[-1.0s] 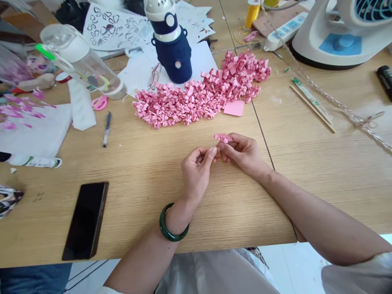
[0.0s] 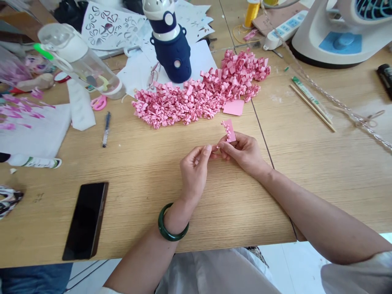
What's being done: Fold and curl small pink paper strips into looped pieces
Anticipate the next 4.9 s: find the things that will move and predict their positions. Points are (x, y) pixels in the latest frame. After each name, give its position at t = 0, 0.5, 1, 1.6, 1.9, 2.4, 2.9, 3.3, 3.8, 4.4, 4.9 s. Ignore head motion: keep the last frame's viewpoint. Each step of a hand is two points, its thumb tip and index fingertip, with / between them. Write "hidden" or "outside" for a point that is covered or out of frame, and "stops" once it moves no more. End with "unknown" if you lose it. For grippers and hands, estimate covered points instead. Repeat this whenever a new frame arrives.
pink paper piece with curled fringe: (228, 131) (226, 131) (226, 132) (225, 132) (224, 133) (221, 131) (221, 135) (222, 134) (226, 133) (223, 132) (222, 132)
left hand: (211, 143)/(215, 147) (216, 147)/(215, 149) (214, 148)/(215, 148) (213, 147)/(216, 146) (213, 150)/(217, 146) (217, 149)/(220, 145) (212, 145)/(215, 153) (212, 145)/(215, 153) (215, 148)/(216, 148) stops
right hand: (217, 142)/(220, 147) (214, 145)/(219, 149) (214, 145)/(219, 148) (214, 146)/(214, 148) (212, 147)/(215, 146) (213, 146)/(219, 146) (213, 149)/(218, 149) (211, 148)/(218, 148) (214, 144)/(220, 147) (212, 146)/(220, 148) (212, 147)/(219, 149)

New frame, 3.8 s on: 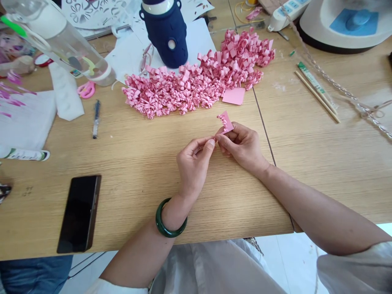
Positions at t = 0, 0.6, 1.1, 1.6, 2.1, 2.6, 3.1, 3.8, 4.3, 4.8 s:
pink paper piece with curled fringe: (225, 123) (222, 122) (221, 122) (219, 129) (219, 122) (220, 129) (221, 120) (219, 121) (216, 124) (217, 120)
left hand: (214, 139)/(215, 139) (215, 140)/(215, 142) (212, 140)/(214, 143) (209, 139)/(213, 142) (215, 140)/(219, 136) (208, 136)/(209, 144) (205, 135)/(212, 135) (210, 136)/(212, 137) (212, 137)/(210, 141) (209, 137)/(214, 136)
right hand: (212, 134)/(219, 138) (211, 137)/(219, 139) (211, 138)/(218, 141) (208, 142)/(213, 141) (213, 135)/(219, 137) (211, 140)/(212, 142) (219, 125)/(216, 139) (217, 127)/(217, 143) (218, 127)/(218, 141) (220, 125)/(220, 138)

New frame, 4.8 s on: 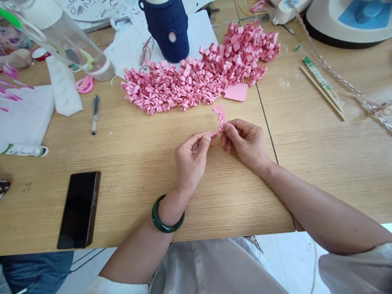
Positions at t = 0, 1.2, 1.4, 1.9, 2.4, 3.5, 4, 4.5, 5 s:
pink paper piece with curled fringe: (219, 117) (215, 121) (216, 120) (208, 131) (206, 138) (205, 139) (203, 138) (201, 142) (202, 145)
left hand: (210, 133)/(215, 133) (217, 137)/(210, 144) (216, 134)/(210, 145) (212, 131)/(206, 131) (213, 135)/(204, 136) (206, 129)/(205, 132) (205, 128)/(202, 130) (213, 137)/(212, 137) (214, 139)/(213, 140)
right hand: (222, 121)/(222, 135) (218, 123)/(221, 136) (220, 122)/(222, 135) (212, 135)/(216, 142) (219, 125)/(219, 137) (216, 128)/(217, 140) (214, 131)/(218, 137) (213, 136)/(214, 143) (214, 140)/(216, 141)

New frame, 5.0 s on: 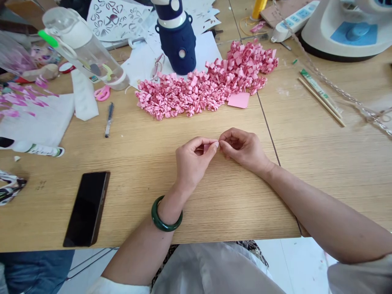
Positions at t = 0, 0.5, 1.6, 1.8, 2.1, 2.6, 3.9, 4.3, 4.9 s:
right hand: (218, 143)/(220, 144) (221, 141)/(218, 144) (219, 135)/(218, 142) (219, 132)/(219, 144) (216, 140)/(218, 144) (214, 142)/(219, 147) (217, 137)/(218, 145) (220, 141)/(218, 148) (214, 144)/(221, 148)

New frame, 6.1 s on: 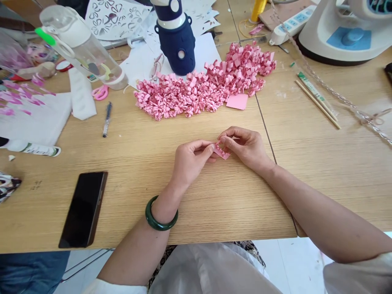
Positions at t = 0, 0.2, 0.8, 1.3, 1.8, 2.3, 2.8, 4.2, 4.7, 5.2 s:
pink paper piece with curled fringe: (221, 150) (225, 152) (225, 133) (226, 135) (231, 128) (231, 129) (230, 130) (222, 131) (225, 129) (227, 128)
left hand: (220, 144)/(218, 147) (223, 149)/(220, 154) (218, 138)/(217, 140) (211, 134)/(209, 140) (217, 137)/(217, 143) (217, 141)/(219, 142) (218, 143)/(217, 144) (213, 147)/(215, 148) (212, 143)/(215, 143) (216, 141)/(217, 141)
right hand: (217, 138)/(220, 141) (217, 140)/(219, 143) (215, 140)/(215, 141) (214, 140)/(219, 145) (215, 140)/(220, 145) (214, 140)/(220, 145) (214, 142)/(220, 145) (212, 144)/(218, 148) (213, 141)/(220, 145) (214, 139)/(221, 144)

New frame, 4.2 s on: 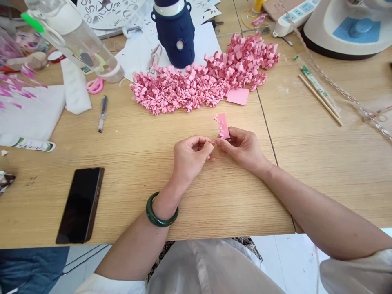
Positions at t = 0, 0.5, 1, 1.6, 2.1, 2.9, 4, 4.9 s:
pink paper piece with curled fringe: (222, 127) (225, 124) (227, 124) (226, 125) (221, 125) (227, 120) (227, 120) (233, 115)
left hand: (213, 143)/(214, 144) (211, 138)/(215, 138) (216, 136)/(217, 137) (215, 137)/(214, 141) (217, 137)/(210, 145) (214, 134)/(217, 137) (215, 135)/(218, 137) (204, 125)/(208, 135)
right hand: (211, 140)/(218, 144) (213, 136)/(219, 140) (214, 135)/(220, 140) (213, 134)/(222, 143) (221, 127)/(220, 141) (224, 121)/(225, 135) (224, 122)/(227, 135) (230, 120)/(231, 131)

